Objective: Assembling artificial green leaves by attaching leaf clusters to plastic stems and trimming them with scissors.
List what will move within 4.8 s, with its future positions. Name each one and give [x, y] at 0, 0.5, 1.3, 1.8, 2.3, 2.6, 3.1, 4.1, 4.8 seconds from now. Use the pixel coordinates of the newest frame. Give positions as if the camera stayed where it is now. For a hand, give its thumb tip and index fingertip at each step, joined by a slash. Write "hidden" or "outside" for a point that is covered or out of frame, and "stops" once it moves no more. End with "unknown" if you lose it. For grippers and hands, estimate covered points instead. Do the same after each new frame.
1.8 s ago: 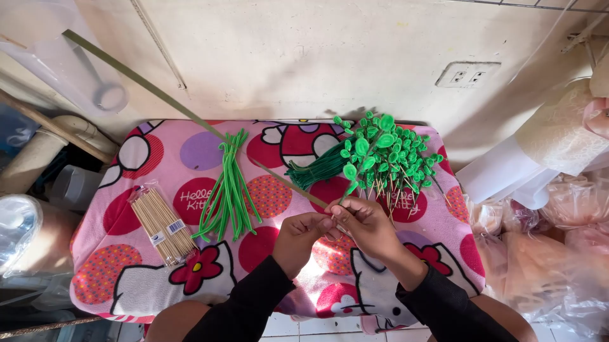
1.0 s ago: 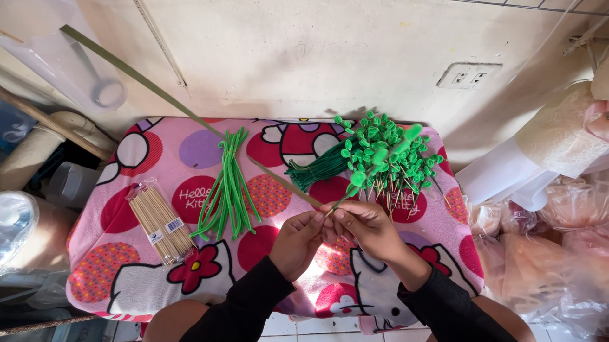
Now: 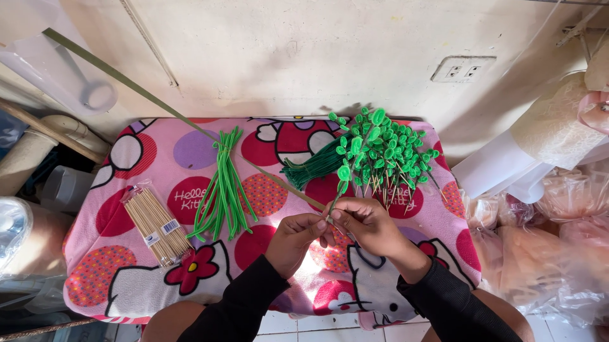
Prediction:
green leaf sprig on a skewer: [349, 166] [347, 165] [312, 160] [268, 151] [246, 151] [253, 148] [264, 147] [271, 148] [294, 156]
olive green floral tape strip: [187, 121] [187, 121] [176, 121] [159, 127] [153, 131] [159, 125] [154, 130] [154, 130] [139, 123]
dark-handled scissors: hidden hidden [356, 236] [349, 230] [370, 215] [343, 232] [332, 236] [328, 236] [349, 223]
left hand: [327, 223]/[332, 229] [328, 224]/[333, 230] [320, 216]/[317, 212] [298, 201]/[295, 199] [285, 195]/[284, 193] [294, 198]/[294, 196] [297, 201]/[297, 198] [299, 205]/[297, 202] [317, 209]/[313, 205]
right hand: [325, 207]/[333, 230] [324, 208]/[333, 232] [355, 204]/[345, 201] [367, 246]/[368, 237] [373, 241]/[384, 237] [347, 249]/[353, 250] [338, 253]/[348, 261] [331, 255]/[345, 264] [350, 229]/[344, 216]

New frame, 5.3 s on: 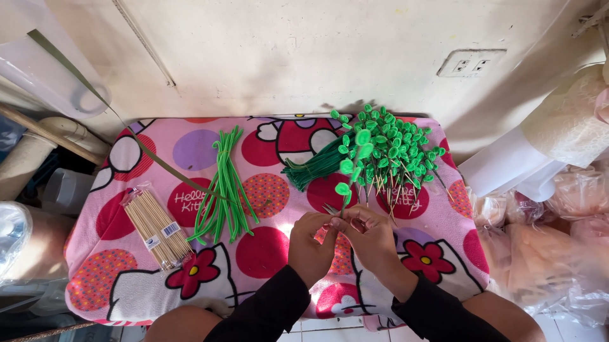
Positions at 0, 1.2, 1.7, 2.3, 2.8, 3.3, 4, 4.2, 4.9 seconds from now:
green leaf sprig on a skewer: [355, 176] [318, 200] [319, 201] [360, 184] [350, 180] [356, 181] [394, 141] hidden hidden
left hand: [340, 221]/[342, 222] [335, 226]/[335, 243] [334, 231]/[336, 234] [328, 228]/[327, 225] [341, 239]/[339, 237] [343, 240]/[340, 241] [329, 241]/[332, 237] [307, 224]/[309, 219] [236, 215]/[227, 218]
right hand: [331, 222]/[333, 220] [329, 242]/[331, 262] [326, 248]/[328, 267] [340, 218]/[330, 225] [338, 222]/[324, 224] [342, 217]/[338, 222] [396, 182]/[380, 180] [411, 171]/[429, 159] [363, 220]/[366, 214]

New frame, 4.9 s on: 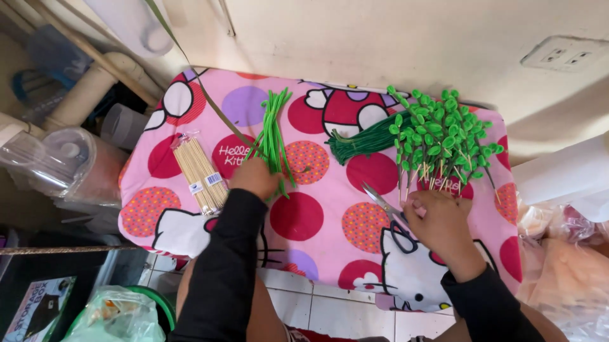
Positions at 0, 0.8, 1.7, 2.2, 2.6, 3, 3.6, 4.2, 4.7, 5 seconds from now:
large bundle of light green pipe cleaners: [269, 147] [312, 153] [311, 150] [313, 152] [308, 156] [296, 159] [280, 153] [248, 142] [276, 142] [274, 146]
small bunch of light green pipe cleaners: hidden [341, 168] [339, 169] [334, 178] [323, 192] [315, 198] [307, 197] [314, 211] [420, 136] [349, 157]
left hand: [278, 177]/[267, 179] [356, 198]/[350, 204] [351, 189]/[347, 201] [340, 172]/[346, 177] [322, 165]/[328, 170] [311, 158]/[316, 162] [292, 144]/[297, 145] [253, 129]/[258, 128] [302, 153]/[289, 144] [359, 178]/[366, 195]
right hand: [405, 206]/[408, 201] [358, 205]/[350, 216] [355, 208]/[352, 224] [344, 225]/[348, 240] [332, 241]/[338, 258] [330, 251]/[337, 266] [329, 250]/[336, 267] [381, 260]/[398, 277] [429, 200]/[428, 224] [377, 218]/[381, 234]

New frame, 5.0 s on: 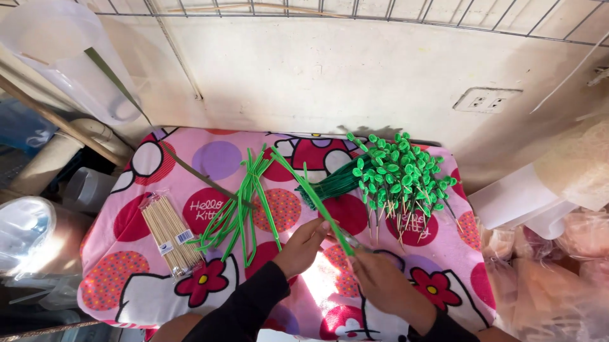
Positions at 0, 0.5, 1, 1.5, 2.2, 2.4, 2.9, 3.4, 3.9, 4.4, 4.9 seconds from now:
small bunch of light green pipe cleaners: [316, 202] [301, 247] [318, 267] [328, 282] [329, 286] stops
left hand: [327, 222]/[336, 237] [299, 206]/[309, 213] [333, 230]/[340, 240] [349, 253]/[358, 269] [351, 259]/[360, 276] [354, 263]/[359, 283] [353, 260]/[361, 282] [345, 247]/[343, 263] [347, 249]/[348, 266] [346, 248]/[351, 266] [348, 251]/[353, 270]
right hand: [348, 260]/[355, 275] [315, 320]/[327, 322] [349, 233]/[343, 225] [348, 235]/[347, 251] [351, 233]/[340, 239] [355, 234]/[342, 240] [346, 242]/[344, 257] [344, 239]/[342, 217] [348, 240]/[340, 226] [344, 243]/[335, 239] [345, 241]/[338, 247]

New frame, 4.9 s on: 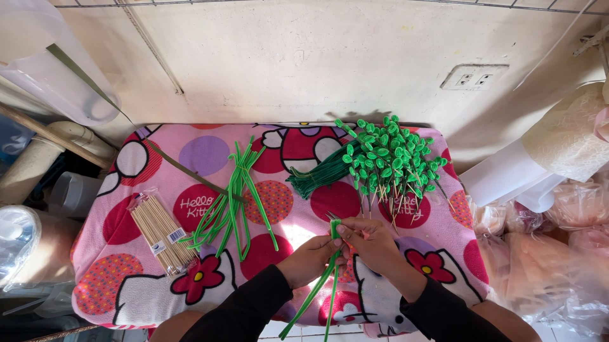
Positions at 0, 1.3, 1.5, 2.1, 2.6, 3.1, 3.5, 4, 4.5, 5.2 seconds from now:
small bunch of light green pipe cleaners: [327, 274] [328, 276] [328, 276] [327, 274] [327, 273] [327, 273] [325, 274] [341, 251] [351, 249] [363, 250]
left hand: [341, 239]/[347, 257] [344, 245]/[347, 259] [344, 246]/[344, 257] [343, 235]/[347, 261] [342, 237]/[345, 261] [343, 237]/[346, 260] [345, 241]/[357, 251] [351, 245]/[360, 257] [355, 258]/[359, 270] [360, 279]/[361, 287]
right hand: [337, 229]/[331, 236] [332, 236]/[324, 240] [332, 237]/[324, 237] [338, 234]/[331, 216] [338, 235]/[333, 212] [336, 235]/[324, 229] [338, 227]/[331, 226] [372, 194]/[363, 194] [384, 187]/[374, 186] [394, 182]/[386, 181]

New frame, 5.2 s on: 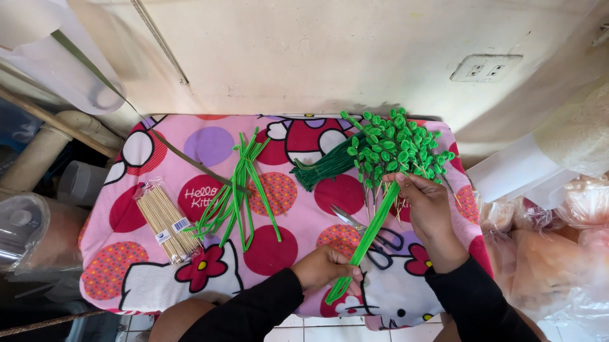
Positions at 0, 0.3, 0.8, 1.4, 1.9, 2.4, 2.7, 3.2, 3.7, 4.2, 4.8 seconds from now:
small bunch of light green pipe cleaners: [365, 243] [367, 227] [377, 212] [370, 222] [355, 257] [352, 265] [366, 261] [384, 251] [389, 251] [389, 261] [378, 260]
left hand: [362, 273]/[363, 281] [349, 258]/[351, 261] [343, 254]/[342, 265] [309, 254]/[319, 249] [327, 222]/[347, 209] [359, 259]/[374, 251] [362, 269]/[381, 263] [373, 296]/[391, 293] [382, 309]/[404, 309] outside/[414, 341] [390, 321]/[405, 327]
right hand: [398, 175]/[390, 174] [406, 168]/[402, 168] [428, 161]/[421, 161] [417, 167]/[412, 167] [372, 190]/[364, 192] [363, 195]/[354, 197] [378, 180]/[370, 182] [396, 170]/[387, 171] [390, 168]/[384, 169] [375, 184]/[370, 186] [373, 183]/[368, 187]

